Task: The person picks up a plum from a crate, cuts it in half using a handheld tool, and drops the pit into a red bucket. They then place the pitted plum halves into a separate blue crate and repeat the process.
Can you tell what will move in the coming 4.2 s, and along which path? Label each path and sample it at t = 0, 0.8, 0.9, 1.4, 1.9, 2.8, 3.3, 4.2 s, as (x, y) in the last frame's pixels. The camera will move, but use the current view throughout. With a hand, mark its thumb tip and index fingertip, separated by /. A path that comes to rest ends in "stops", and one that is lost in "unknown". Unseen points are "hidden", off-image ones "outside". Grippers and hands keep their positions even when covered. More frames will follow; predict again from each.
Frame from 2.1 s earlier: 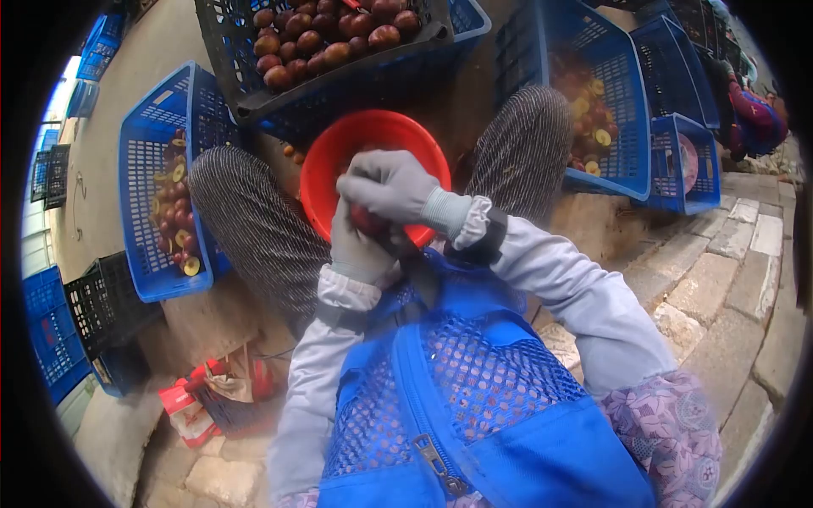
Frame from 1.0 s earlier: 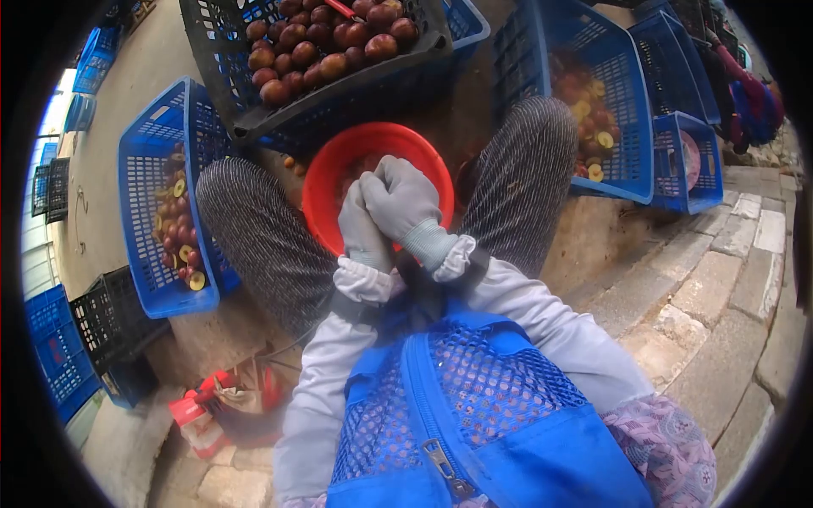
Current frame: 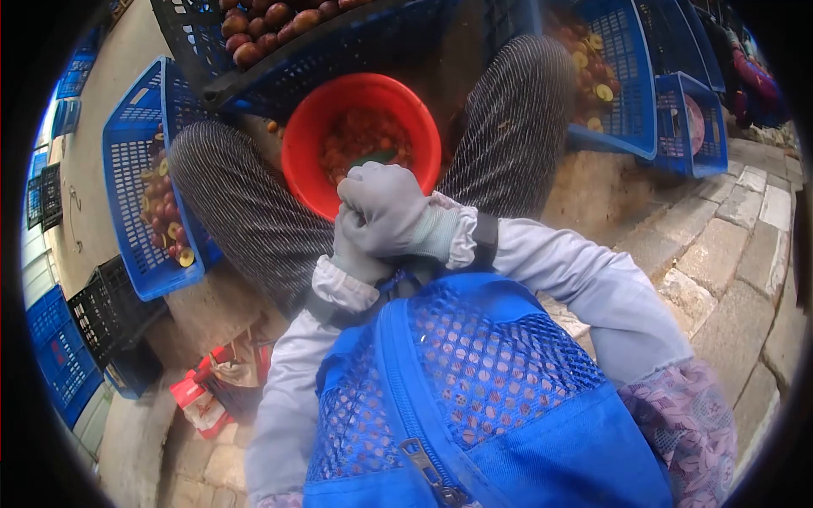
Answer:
red-handled pitting knife: outside outside outside outside outside outside (355, 112) (387, 96)
dark red plum: hidden (357, 184) (351, 199) (140, 222) hidden hidden hidden hidden
red-orange plum: (306, 20) (306, 20) (306, 20) (306, 20) (306, 20) (230, 21) (302, 87) (289, 140)
left hand: (403, 225)/(386, 196) (328, 158)/(368, 132) (309, 163)/(351, 139) (122, 216)/(133, 188) (283, 6)/outside (192, 16)/outside (273, 65)/(345, 53) (248, 122)/(302, 97)
right hand: (352, 214)/(357, 206) (354, 209)/(355, 153) (355, 232)/(340, 175) (519, 15)/outside outside outside (343, 104)/(325, 62) (346, 93)/(335, 130)

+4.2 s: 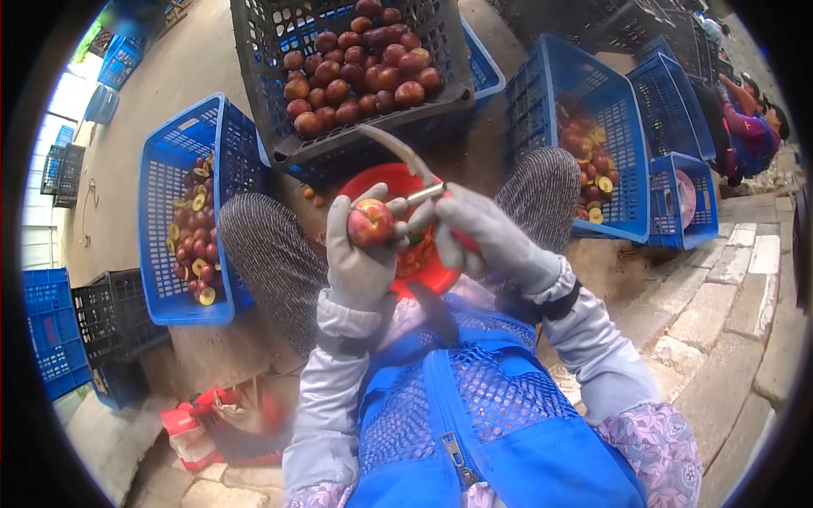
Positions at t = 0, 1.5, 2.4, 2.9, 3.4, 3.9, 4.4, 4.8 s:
red-handled pitting knife: (436, 193) (431, 210) (424, 243) (426, 240) (426, 239) (430, 226) (429, 227) (425, 231)
red-orange plum: (370, 224) (370, 211) (397, 219) (393, 211) (399, 211) (397, 214) (385, 209) (389, 215)
left hand: (337, 200)/(384, 190) (339, 201)/(375, 184) (375, 210)/(413, 195) (368, 205)/(400, 185) (402, 209)/(413, 189) (411, 226)/(396, 188) (399, 206)/(412, 206) (397, 207)/(397, 192)
right hand: (441, 206)/(425, 229) (445, 203)/(423, 246) (425, 253)/(430, 259) (424, 250)/(429, 248) (426, 247)/(420, 244) (434, 232)/(445, 236) (429, 234)/(434, 236) (424, 232)/(426, 238)

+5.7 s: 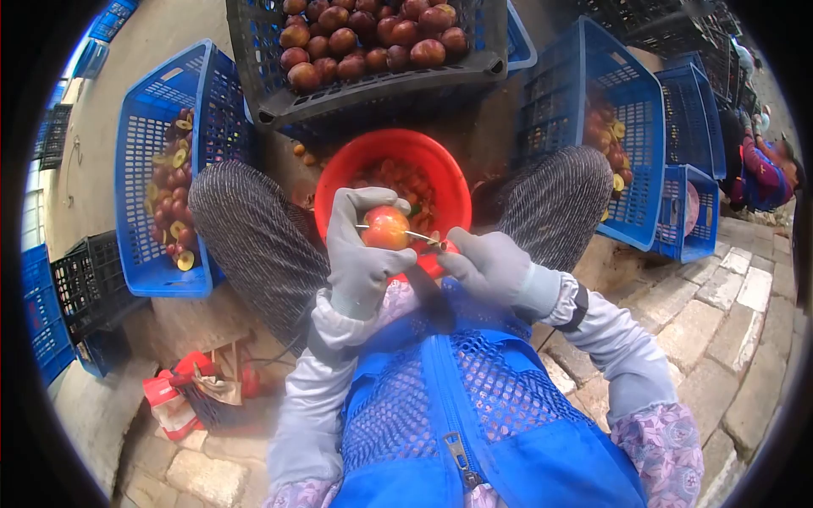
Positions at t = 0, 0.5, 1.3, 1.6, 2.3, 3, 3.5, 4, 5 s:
red-handled pitting knife: (438, 243) (440, 252) (513, 226) (437, 29) (372, 64) stops
red-orange plum: (385, 230) (382, 214) (336, 190) (331, 162) hidden hidden hidden hidden (416, 300)
left hand: (409, 255)/(386, 198) (412, 244)/(387, 177) (363, 212)/(340, 161) (294, 133)/(345, 123) (370, 151)/(367, 154) (394, 208)/(390, 209) (428, 273)/(415, 259) (437, 288)/(421, 266) (412, 265)/(430, 278)
right hand: (441, 260)/(455, 258) (433, 260)/(445, 260) (507, 229)/(523, 230) (439, 24)/(456, 30) (375, 128)/(381, 151) (389, 195)/(394, 211) (390, 265)/(400, 267) (395, 262)/(404, 265) (411, 275)/(407, 266)

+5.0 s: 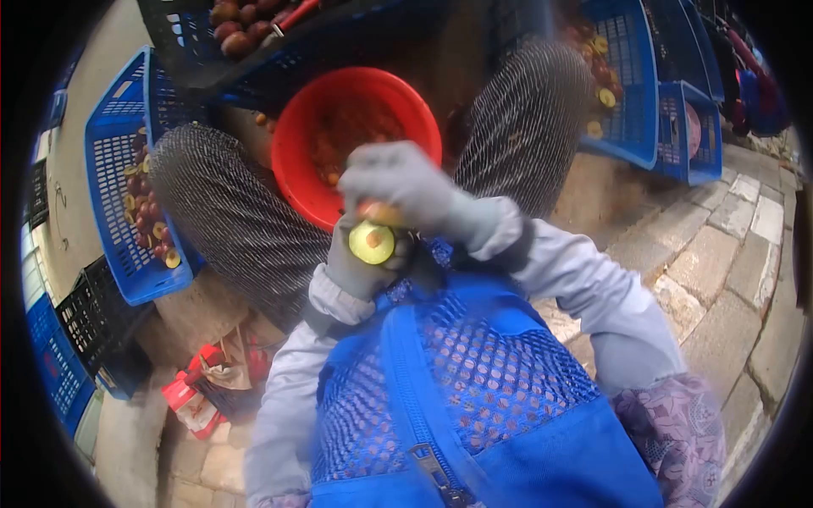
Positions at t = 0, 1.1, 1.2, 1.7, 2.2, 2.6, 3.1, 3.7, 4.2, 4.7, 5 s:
red-handled pitting knife: (295, 17) (295, 17) (295, 17) (284, 29) outside outside (396, 63) (371, 173) (407, 57) (348, 133) (358, 132)
red-orange plum: (371, 241) (137, 253) (105, 247) hidden hidden hidden hidden hidden hidden hidden hidden
mottled red plum: (238, 46) (238, 46) (238, 46) (238, 46) (228, 37) outside (334, 85) (363, 148) (329, 138) (320, 150) (319, 149)
plum half: (381, 212) (630, 50) (656, 49) hidden hidden hidden hidden hidden hidden hidden hidden
left hand: (359, 201)/(385, 213) (111, 247)/(127, 207) (96, 246)/(85, 233) (235, 31)/(235, 6) (246, 42)/(242, 31) outside (288, 53)/(363, 27) (328, 117)/(380, 115) (262, 120)/(327, 87) (263, 137)/(311, 105) (294, 137)/(302, 112)
right hand: (352, 211)/(345, 202) (613, 54)/(627, 22) (645, 35)/(656, 16) (294, 23)/(295, 21) outside outside (390, 95)/(405, 71) (396, 169)/(403, 142) (410, 63)/(406, 84) (347, 154)/(363, 131) (353, 151)/(375, 151)

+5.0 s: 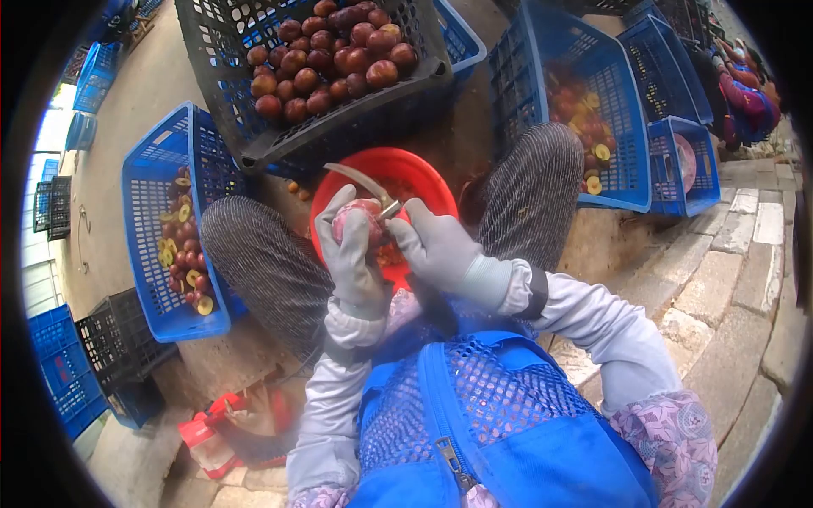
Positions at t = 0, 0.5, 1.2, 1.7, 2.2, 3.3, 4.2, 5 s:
red-handled pitting knife: (394, 211) (409, 199) (401, 231) (407, 236) (409, 228) (404, 243) hidden (361, 79)
mottled red plum: (360, 222) (351, 213) (363, 218) (374, 223) (368, 225) (355, 221) (308, 181) hidden
left hand: (350, 215)/(351, 194) (311, 213)/(345, 175) (341, 214)/(358, 185) (381, 219)/(374, 190) (387, 235)/(377, 201) (377, 238)/(343, 190) (263, 156)/(302, 138) (348, 172)/(354, 177)
right hand: (392, 227)/(408, 226) (408, 208)/(414, 224) (397, 248)/(413, 236) (402, 248)/(413, 240) (408, 243)/(423, 234) (403, 251)/(410, 247) (332, 71)/(344, 72) (362, 153)/(370, 169)

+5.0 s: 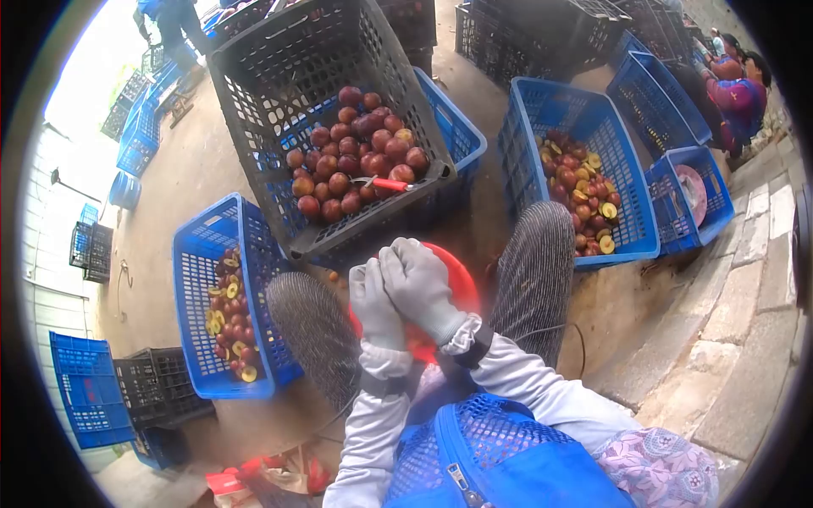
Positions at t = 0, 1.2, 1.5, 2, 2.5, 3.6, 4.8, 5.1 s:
red-handled pitting knife: (384, 184) (384, 184) (384, 184) (384, 184) (384, 184) (464, 183) (441, 263) (442, 264)
mottled red plum: hidden (434, 338) (433, 333) (324, 323) (226, 304) hidden hidden hidden
red-yellow plum: (309, 207) (309, 207) (309, 207) (309, 207) (309, 207) hidden (418, 270) (417, 269)
plum half: hidden (464, 302) (451, 299) (518, 229) (574, 163) hidden hidden hidden
left hand: (376, 266)/(382, 269) (419, 301)/(453, 312) (407, 294)/(453, 296) (399, 293)/(441, 278) (215, 296)/(219, 277) (335, 149)/(340, 149) (419, 260)/(414, 243) (407, 256)/(407, 243)
right hand: (385, 252)/(393, 264) (456, 260)/(441, 294) (431, 278)/(428, 286) (417, 352)/(391, 320) (569, 161)/(568, 144) (492, 188)/(474, 182) (444, 281)/(458, 271) (441, 281)/(452, 281)

